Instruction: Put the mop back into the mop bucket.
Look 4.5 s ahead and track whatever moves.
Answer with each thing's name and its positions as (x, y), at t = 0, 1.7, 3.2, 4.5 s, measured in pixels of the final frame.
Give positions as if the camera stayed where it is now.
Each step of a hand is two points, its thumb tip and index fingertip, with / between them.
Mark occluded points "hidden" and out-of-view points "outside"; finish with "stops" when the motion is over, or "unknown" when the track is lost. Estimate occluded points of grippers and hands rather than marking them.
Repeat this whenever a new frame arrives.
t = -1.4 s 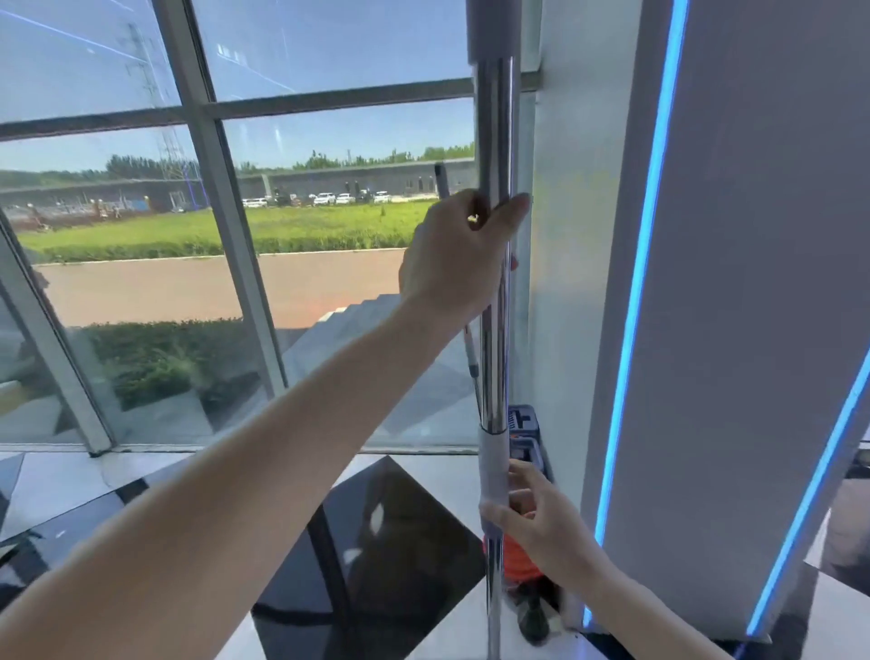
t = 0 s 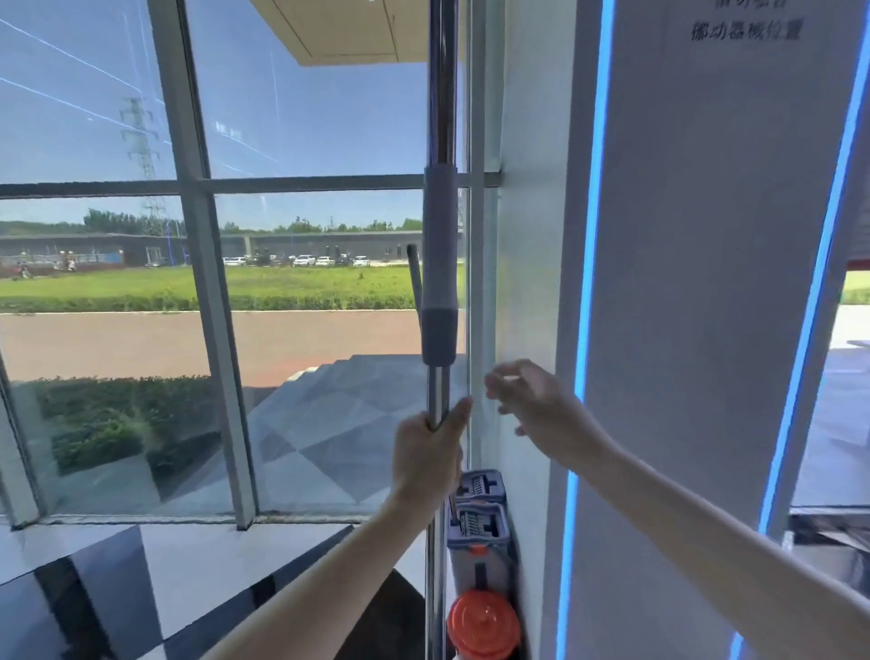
mop with steel pole and grey grips: (439, 333) (404, 211) (360, 354) (328, 314)
left hand: (468, 397)/(460, 449) (439, 226)/(436, 291) (369, 421)/(360, 433) (342, 347)/(326, 342)
right hand: (483, 372)/(481, 374) (428, 572)/(470, 528) (342, 272)/(354, 280) (319, 283)/(322, 286)

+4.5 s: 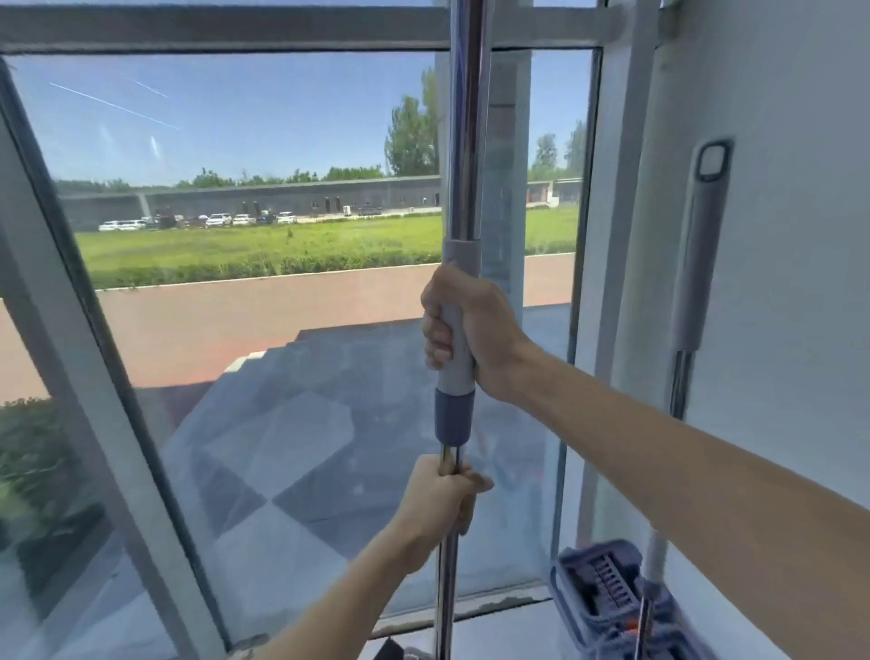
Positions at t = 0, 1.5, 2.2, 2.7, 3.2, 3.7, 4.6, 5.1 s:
mop with steel pole and grey grips: (454, 408) (597, 255) (606, 281) (599, 315) (604, 332) (607, 345) (626, 365) hidden
left hand: (484, 485)/(458, 502) (607, 316)/(588, 307) (619, 316)/(610, 315) (615, 362)/(597, 352) (616, 374)/(611, 367) (618, 388)/(611, 382) (598, 293)/(616, 296) unknown
right hand: (424, 303)/(443, 317) (597, 196)/(590, 201) (615, 213)/(610, 215) (614, 253)/(601, 258) (613, 274)/(604, 278) (618, 282)/(618, 287) (634, 351)/(632, 353) unknown

